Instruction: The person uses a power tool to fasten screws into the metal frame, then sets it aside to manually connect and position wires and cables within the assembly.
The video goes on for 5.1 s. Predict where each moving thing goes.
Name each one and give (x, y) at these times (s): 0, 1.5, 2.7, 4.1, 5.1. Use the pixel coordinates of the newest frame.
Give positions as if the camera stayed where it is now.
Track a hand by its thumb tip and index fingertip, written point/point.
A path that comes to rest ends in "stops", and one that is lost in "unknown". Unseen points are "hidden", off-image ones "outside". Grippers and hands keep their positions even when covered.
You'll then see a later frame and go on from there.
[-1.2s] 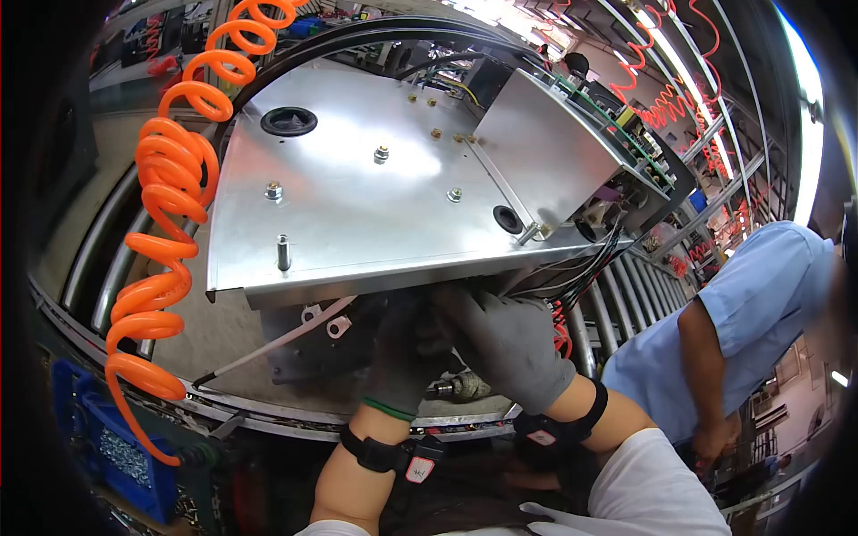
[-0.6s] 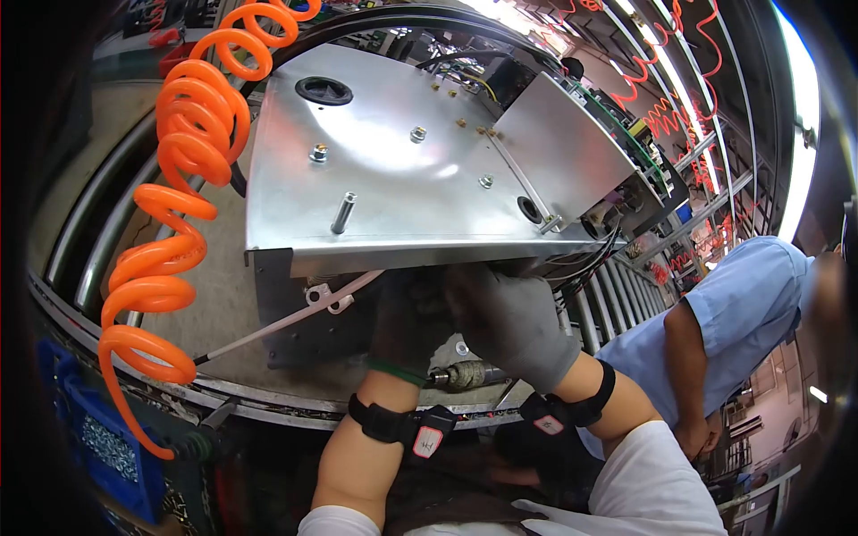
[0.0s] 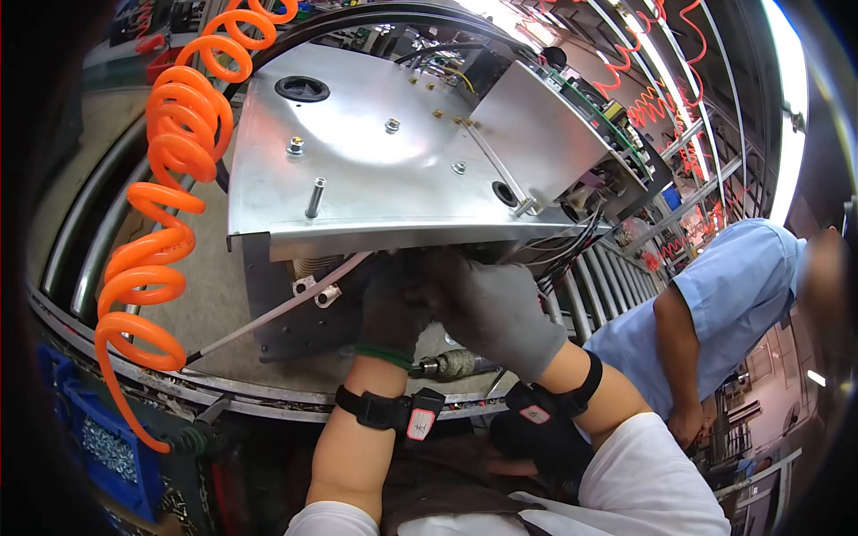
left hand: (396, 252)/(416, 242) (388, 266)/(412, 254) (384, 242)/(413, 242) (431, 252)/(414, 249) (418, 263)/(418, 249)
right hand: (432, 283)/(434, 265) (462, 309)/(464, 288) (440, 285)/(441, 274) (378, 296)/(374, 271) (390, 305)/(391, 284)

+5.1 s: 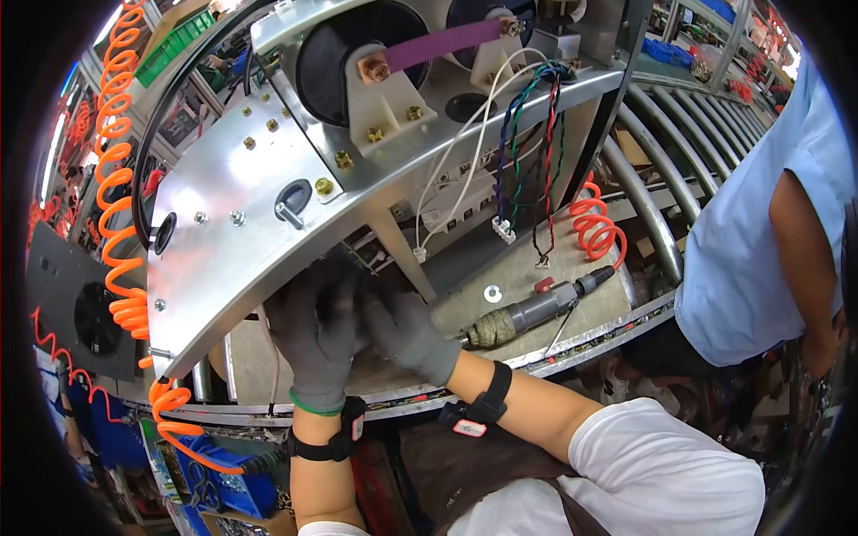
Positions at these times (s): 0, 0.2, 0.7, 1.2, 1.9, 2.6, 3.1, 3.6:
black cable with metal ring terminal: hidden hidden hidden hidden (324, 276) (315, 294) (308, 297) hidden
left hand: (337, 280)/(327, 267) (339, 278)/(328, 263) (330, 272)/(308, 252) (318, 281)/(298, 260) (336, 301)/(328, 274) (342, 287)/(339, 267) (359, 296)/(327, 267) (379, 255)/(325, 226)
right hand: (361, 314)/(355, 292) (357, 302)/(355, 287) (360, 318)/(359, 303) (358, 313)/(345, 283) (348, 280)/(345, 252) (340, 294)/(346, 264) (499, 400)/(490, 374) (621, 431)/(613, 416)

